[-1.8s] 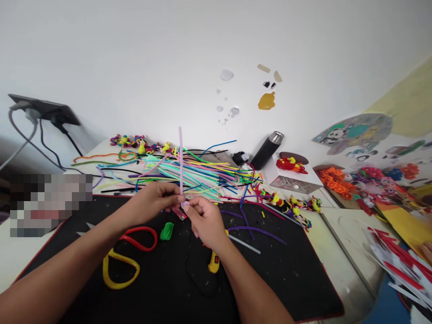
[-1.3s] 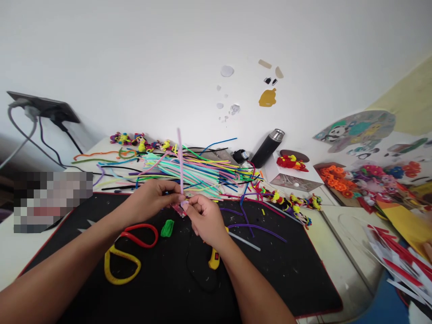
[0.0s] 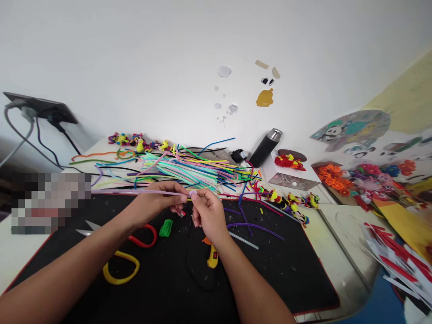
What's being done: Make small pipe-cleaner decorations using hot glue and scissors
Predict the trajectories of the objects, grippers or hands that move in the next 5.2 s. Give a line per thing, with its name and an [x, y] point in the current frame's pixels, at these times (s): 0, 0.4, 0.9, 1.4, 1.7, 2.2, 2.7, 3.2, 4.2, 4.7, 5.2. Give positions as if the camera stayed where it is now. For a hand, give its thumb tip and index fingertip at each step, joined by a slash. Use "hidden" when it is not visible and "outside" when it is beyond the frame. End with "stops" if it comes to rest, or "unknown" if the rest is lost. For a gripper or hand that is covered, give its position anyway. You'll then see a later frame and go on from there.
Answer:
light pink pipe cleaner: [152, 192] [165, 169] [193, 177] [183, 170] [196, 175] [175, 177] [173, 177] [173, 184] [189, 176] [178, 174] [178, 182]
left hand: [191, 197]/[186, 197] [187, 192]/[182, 196] [185, 198]/[181, 203] [184, 196]/[177, 202] [185, 198]/[182, 203] [183, 203]/[179, 208] [191, 197]/[183, 203] [192, 192]/[188, 198] [183, 198]/[178, 205] [184, 196]/[176, 202] [179, 206]/[179, 208]
right hand: [193, 192]/[192, 198] [188, 196]/[191, 202] [180, 204]/[184, 211] [182, 202]/[186, 209] [182, 204]/[185, 211] [178, 207]/[182, 213] [184, 200]/[186, 204] [189, 195]/[189, 199] [180, 207]/[183, 213] [180, 203]/[184, 210] [178, 209]/[181, 213]

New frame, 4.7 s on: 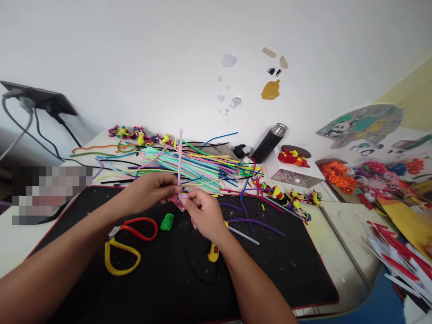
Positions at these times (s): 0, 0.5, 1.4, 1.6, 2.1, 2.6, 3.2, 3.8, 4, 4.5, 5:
light pink pipe cleaner: [180, 168] [179, 176] [170, 174] [171, 175] [172, 176] [177, 173] [175, 174] [187, 179] [191, 180] [180, 171] [176, 176]
left hand: [185, 190]/[177, 197] [180, 200]/[181, 202] [194, 190]/[189, 189] [195, 190]/[191, 190] [192, 189]/[187, 192] [184, 192]/[179, 199] [181, 193]/[176, 200] [181, 199]/[176, 204] [179, 200]/[175, 207] [195, 188]/[187, 195] [195, 191]/[190, 192]
right hand: [182, 198]/[186, 204] [179, 203]/[182, 207] [190, 191]/[189, 194] [191, 190]/[191, 194] [192, 188]/[193, 195] [183, 198]/[186, 204] [183, 197]/[186, 204] [178, 204]/[182, 209] [178, 205]/[181, 210] [189, 190]/[189, 194] [192, 189]/[191, 194]

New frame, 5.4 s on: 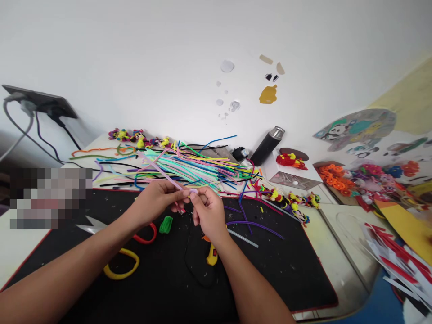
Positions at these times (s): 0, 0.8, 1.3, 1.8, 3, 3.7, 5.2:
light pink pipe cleaner: [173, 181] [182, 180] [184, 175] [174, 180] [174, 183] [178, 182] [176, 185]
left hand: [195, 194]/[189, 199] [179, 197]/[174, 205] [189, 196]/[181, 204] [192, 194]/[187, 196] [183, 196]/[179, 203] [194, 191]/[189, 196] [190, 199]/[185, 202]
right hand: [192, 191]/[193, 197] [180, 205]/[184, 211] [182, 199]/[185, 205] [189, 194]/[191, 199] [184, 200]/[186, 207] [190, 193]/[191, 198] [187, 196]/[189, 203]

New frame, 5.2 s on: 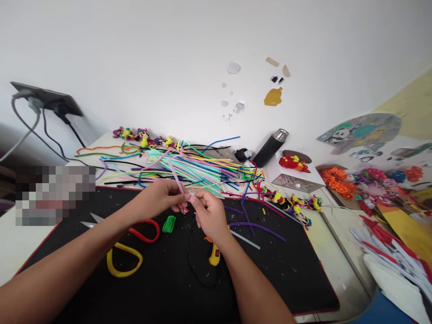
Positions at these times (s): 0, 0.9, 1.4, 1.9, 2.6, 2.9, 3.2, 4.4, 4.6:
light pink pipe cleaner: [180, 184] [178, 185] [174, 185] [178, 186] [191, 186] [187, 189] [187, 188] [181, 187] [179, 186]
left hand: [194, 199]/[188, 202] [193, 199]/[188, 199] [197, 194]/[190, 194] [195, 194]/[192, 194] [186, 195]/[183, 202] [183, 199]/[184, 204] [183, 198]/[181, 205] [193, 197]/[188, 204] [195, 196]/[191, 200]
right hand: [190, 196]/[192, 203] [193, 195]/[194, 199] [193, 192]/[193, 196] [194, 191]/[195, 197] [184, 202]/[187, 209] [184, 203]/[186, 210] [183, 205]/[186, 211] [193, 194]/[194, 201] [193, 193]/[194, 198]

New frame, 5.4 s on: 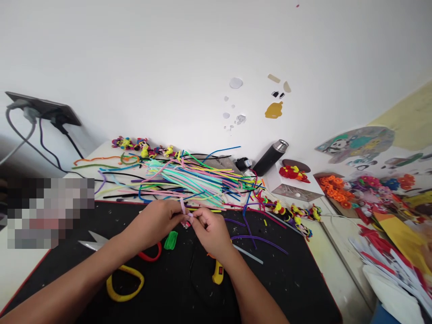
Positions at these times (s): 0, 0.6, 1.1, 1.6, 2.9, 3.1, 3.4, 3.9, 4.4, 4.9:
light pink pipe cleaner: [184, 211] [182, 204] [179, 206] [179, 208] [188, 201] [190, 203] [184, 206] [183, 210] [181, 209] [178, 212]
left hand: [186, 215]/[186, 221] [199, 213]/[192, 216] [193, 212]/[188, 217] [194, 216]/[189, 217] [199, 209]/[189, 215] [201, 212]/[192, 218] [194, 217]/[187, 219] [190, 223]/[183, 225] stops
right hand: [191, 219]/[191, 222] [194, 211]/[195, 217] [193, 213]/[194, 222] [191, 213]/[192, 220] [193, 214]/[193, 219] [193, 213]/[195, 220] [189, 218]/[192, 226] [184, 222]/[187, 229] [188, 218]/[186, 226] [185, 220]/[182, 227]

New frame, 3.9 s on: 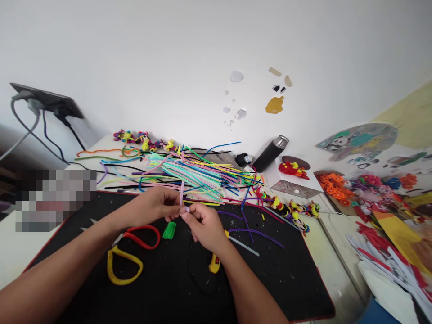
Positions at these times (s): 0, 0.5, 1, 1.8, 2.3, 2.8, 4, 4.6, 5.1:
right hand: [182, 213]/[185, 220] [186, 209]/[184, 216] [183, 211]/[181, 218] [189, 206]/[187, 215] [187, 207]/[184, 213] [191, 204]/[191, 211] [188, 206]/[188, 215] [191, 204]/[193, 212] [191, 204]/[193, 211]

